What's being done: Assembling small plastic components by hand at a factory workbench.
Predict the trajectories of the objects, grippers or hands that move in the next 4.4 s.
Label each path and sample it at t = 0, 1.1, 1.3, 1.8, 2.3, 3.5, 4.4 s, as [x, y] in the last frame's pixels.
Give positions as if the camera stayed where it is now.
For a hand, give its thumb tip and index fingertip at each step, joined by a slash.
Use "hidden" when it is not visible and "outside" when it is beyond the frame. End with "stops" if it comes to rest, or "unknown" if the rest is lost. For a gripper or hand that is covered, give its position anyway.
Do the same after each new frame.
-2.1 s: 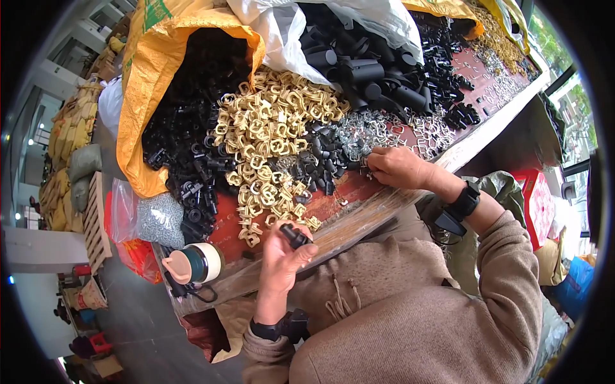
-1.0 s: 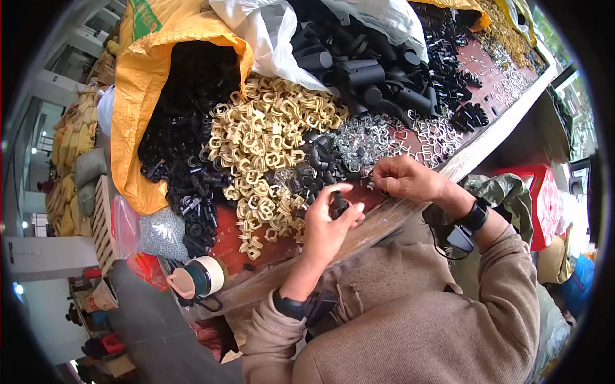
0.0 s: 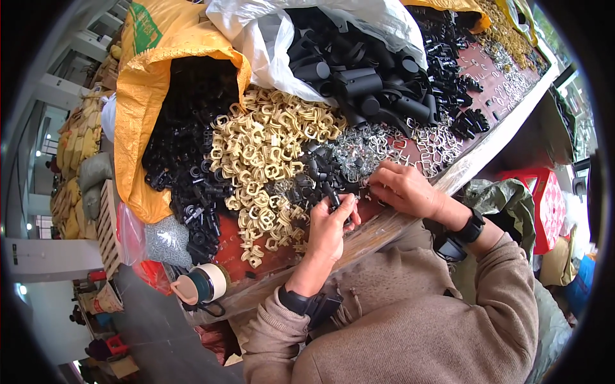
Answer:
small black plastic core: [337, 205] [342, 223] [343, 228] [343, 236] [344, 229] [350, 229] [345, 227]
left hand: [352, 197]/[352, 199] [353, 210]/[355, 217] [355, 216]/[357, 222] [353, 223]/[355, 228] [333, 221]/[348, 211] [344, 235]/[355, 221] [342, 234]/[352, 222]
right hand: [380, 187]/[380, 179] [370, 214]/[369, 204] [370, 228]/[365, 218] [366, 233]/[361, 225] [362, 233]/[357, 225] [360, 244]/[360, 236] [353, 239]/[354, 232]

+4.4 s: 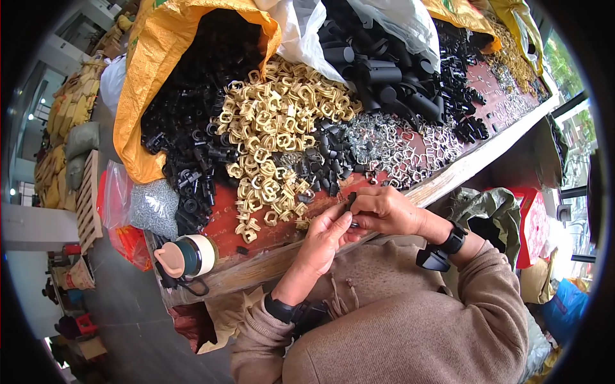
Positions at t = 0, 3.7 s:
small black plastic core: [351, 207] [309, 211]
left hand: [348, 214]/[356, 204] [299, 218]/[309, 209]
right hand: [358, 220]/[359, 213] [340, 191]/[328, 174]

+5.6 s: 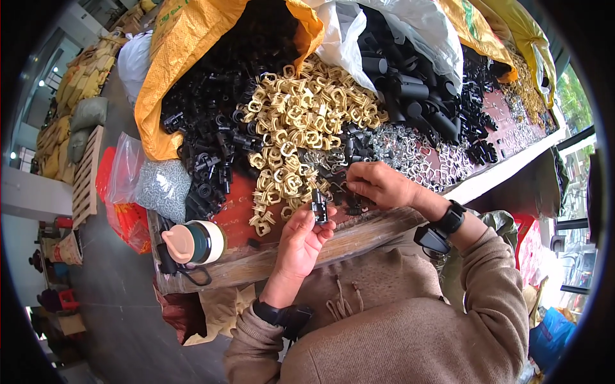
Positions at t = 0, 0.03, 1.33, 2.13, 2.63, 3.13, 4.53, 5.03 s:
right hand: [351, 188]/[353, 183] [351, 187]/[354, 183] [348, 199]/[348, 197] [346, 205]/[344, 200] [344, 206]/[344, 202] [344, 210]/[342, 205] [347, 204]/[351, 205] [345, 206]/[350, 206]

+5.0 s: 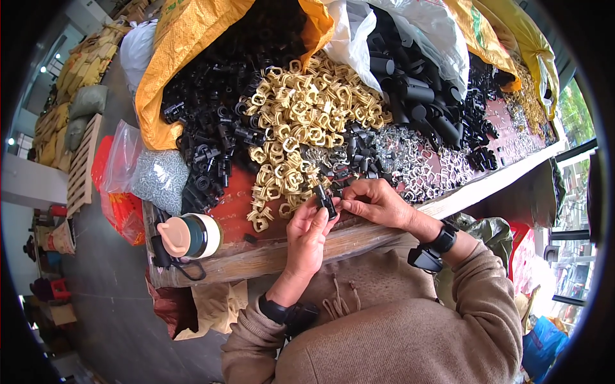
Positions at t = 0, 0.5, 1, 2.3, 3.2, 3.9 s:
small black plastic core: [326, 201] [329, 199] [338, 205] [344, 208] [335, 206] [321, 193]
left hand: [323, 210]/[324, 192] [327, 209]/[326, 191] [328, 211]/[340, 198] [334, 216]/[345, 203] [331, 218]/[338, 207] [318, 204]/[321, 195]
right hand: [345, 205]/[351, 205] [346, 198]/[350, 204] [353, 205]/[356, 207] [360, 213]/[364, 211] [353, 209]/[352, 198] [345, 174]/[354, 167]

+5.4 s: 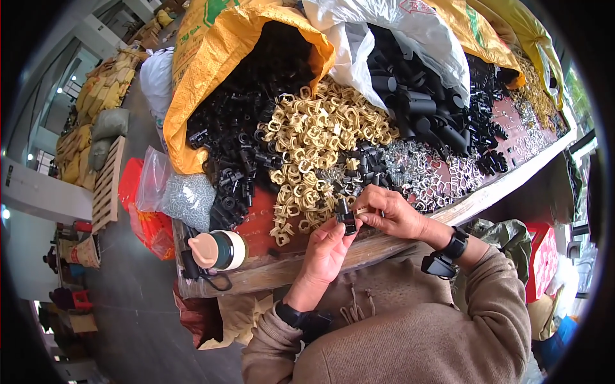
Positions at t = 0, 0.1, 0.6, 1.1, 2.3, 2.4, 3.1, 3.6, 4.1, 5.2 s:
small black plastic core: [347, 217] [347, 217] [353, 215] [353, 219] [353, 216] [354, 215] [350, 223] [334, 219] [341, 218] [362, 242]
beige plastic ring clip: [362, 210] [359, 212] [361, 223] [356, 227] [356, 225] [355, 225] [345, 232] [331, 229] [338, 226] [359, 239]
black cylindrical plastic housing: [418, 104] [418, 104] [418, 104] [418, 104] [418, 104] [418, 104] [418, 104] [406, 104] [443, 127] [385, 240]
left hand: [341, 227]/[348, 213] [342, 226]/[348, 214] [348, 229]/[352, 219] [345, 230]/[353, 223] [356, 230]/[355, 216] [354, 229]/[356, 218] [342, 229]/[352, 228] [328, 226]/[334, 218] [334, 221]/[338, 218] [361, 243]/[360, 231]
right hand: [362, 217]/[358, 206] [364, 215]/[364, 207] [368, 214]/[369, 220] [363, 225]/[363, 223] [365, 227]/[365, 219] [365, 228]/[365, 217] [408, 176]/[412, 164] [402, 128]/[408, 115] [438, 145]/[440, 120] [382, 248]/[366, 218]

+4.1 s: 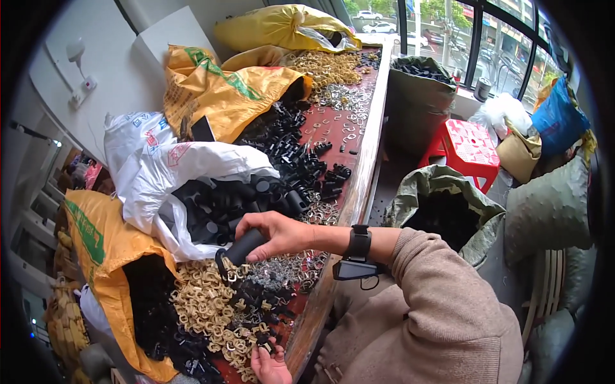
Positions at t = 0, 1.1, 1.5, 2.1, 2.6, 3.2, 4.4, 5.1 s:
small black plastic core: [264, 342] [288, 346] hidden hidden hidden hidden hidden hidden
beige plastic ring clip: [268, 348] [284, 345] hidden hidden hidden hidden hidden hidden
black cylindrical plastic housing: [243, 247] [282, 343] [290, 341] [298, 343] [308, 292] hidden hidden hidden
small black plastic core: hidden hidden hidden hidden hidden hidden [244, 370] [260, 355]
left hand: [262, 348]/[263, 343] [286, 347]/[282, 339] [290, 343]/[286, 334] [294, 343]/[282, 329] [266, 348]/[250, 338] [221, 347]/[206, 344] [222, 364]/[231, 358] [255, 351]/[252, 341]
right hand: [253, 260]/[240, 240] [288, 348]/[270, 335] [279, 342]/[272, 332] [313, 357]/[278, 347] [322, 286]/[317, 276] [350, 248]/[339, 239] [291, 296]/[287, 291] [291, 303]/[289, 300]

